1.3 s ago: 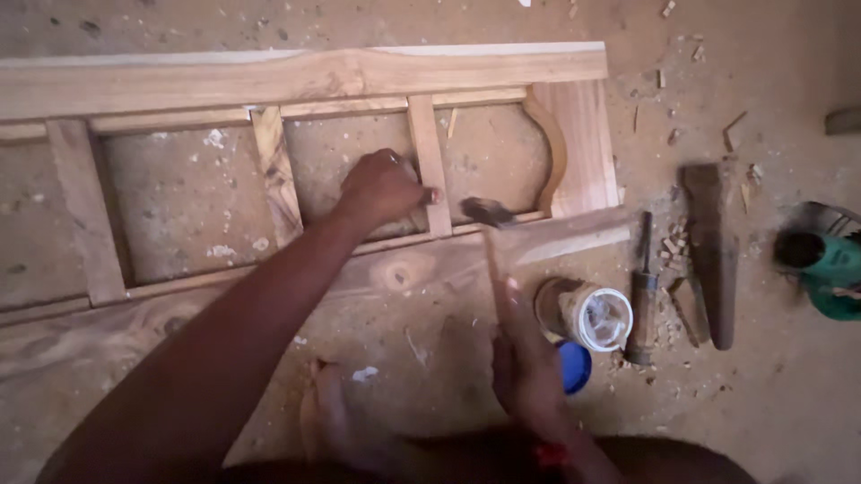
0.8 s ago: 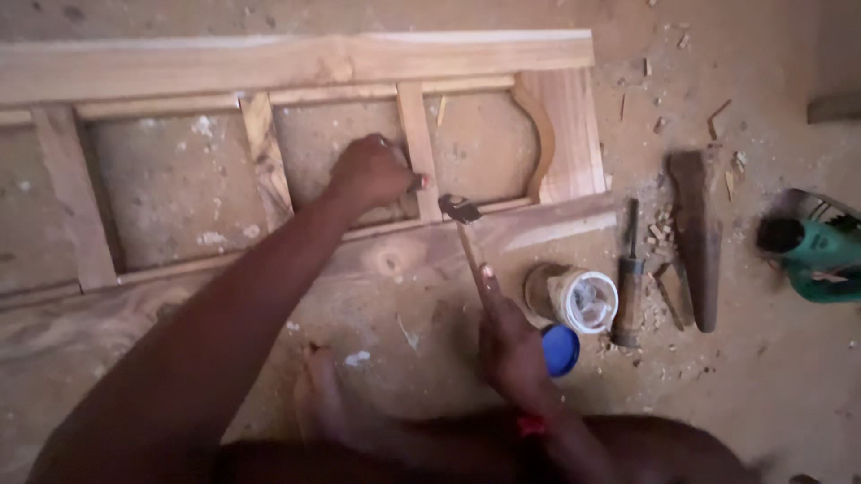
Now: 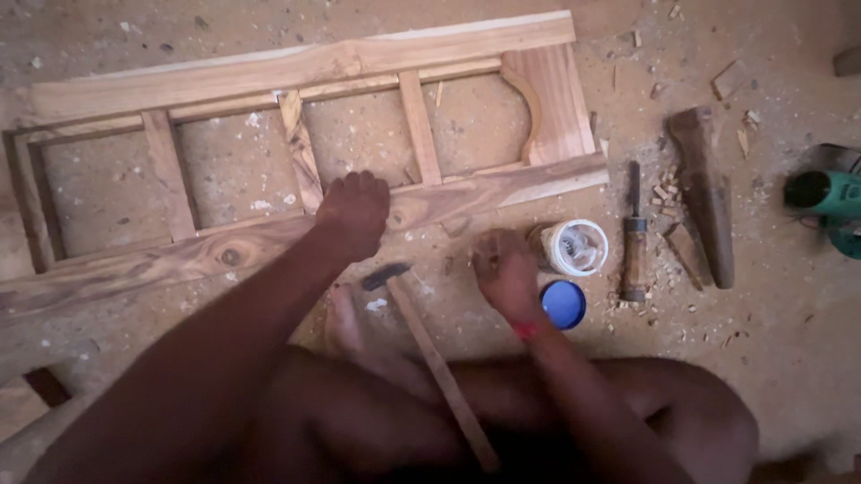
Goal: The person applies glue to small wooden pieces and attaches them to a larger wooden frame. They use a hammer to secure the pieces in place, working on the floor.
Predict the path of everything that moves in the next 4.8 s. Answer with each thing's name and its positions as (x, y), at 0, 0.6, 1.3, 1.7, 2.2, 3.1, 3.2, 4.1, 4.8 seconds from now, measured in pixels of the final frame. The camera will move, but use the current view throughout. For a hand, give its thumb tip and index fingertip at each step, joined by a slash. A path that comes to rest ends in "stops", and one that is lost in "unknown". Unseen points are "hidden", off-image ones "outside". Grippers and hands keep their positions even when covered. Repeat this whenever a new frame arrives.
wooden frame with crossbars: (301, 155) (317, 130) (332, 139) (312, 131) stops
left hand: (375, 236)/(377, 196) (410, 192)/(404, 160) (432, 202)/(427, 168) (407, 147)/(391, 137) (403, 159)/(390, 147) (406, 166)/(395, 157) (405, 167)/(394, 162) (439, 217)/(441, 205) (354, 166)/(356, 158)
right hand: (472, 255)/(479, 249) (396, 244)/(407, 235) (392, 247)/(401, 242) (493, 256)/(490, 249) (443, 251)/(444, 246) (437, 250)/(446, 238) (442, 253)/(451, 242) (468, 218)/(468, 217) (434, 331)/(430, 308)

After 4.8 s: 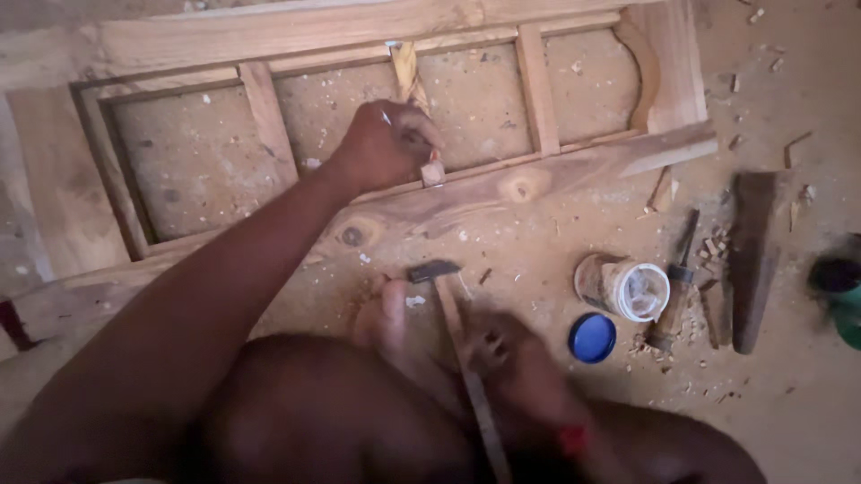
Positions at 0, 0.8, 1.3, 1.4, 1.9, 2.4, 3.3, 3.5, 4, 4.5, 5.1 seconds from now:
hammer with wooden handle: (470, 366) (503, 251) (488, 252) (488, 250) (488, 252) (509, 255) (487, 351) (487, 351) (487, 351) (487, 351) (502, 166)
left hand: (433, 150)/(436, 142) (417, 159)/(425, 155) (410, 159)/(422, 155) (408, 160)/(421, 155) (412, 164)/(422, 156) (405, 139)/(413, 127) (392, 158)/(399, 153) (388, 158)/(399, 153) (395, 177)/(403, 166) (401, 155)/(405, 132) (397, 165)/(417, 138)
right hand: (475, 347)/(473, 320) (497, 267)/(515, 217) (486, 277)/(481, 227) (487, 273)/(491, 223) (488, 274)/(490, 228) (503, 274)/(518, 227) (521, 255)/(528, 196) (512, 200)/(483, 156) (515, 210)/(487, 164) (508, 300)/(513, 263) (505, 224)/(518, 162)

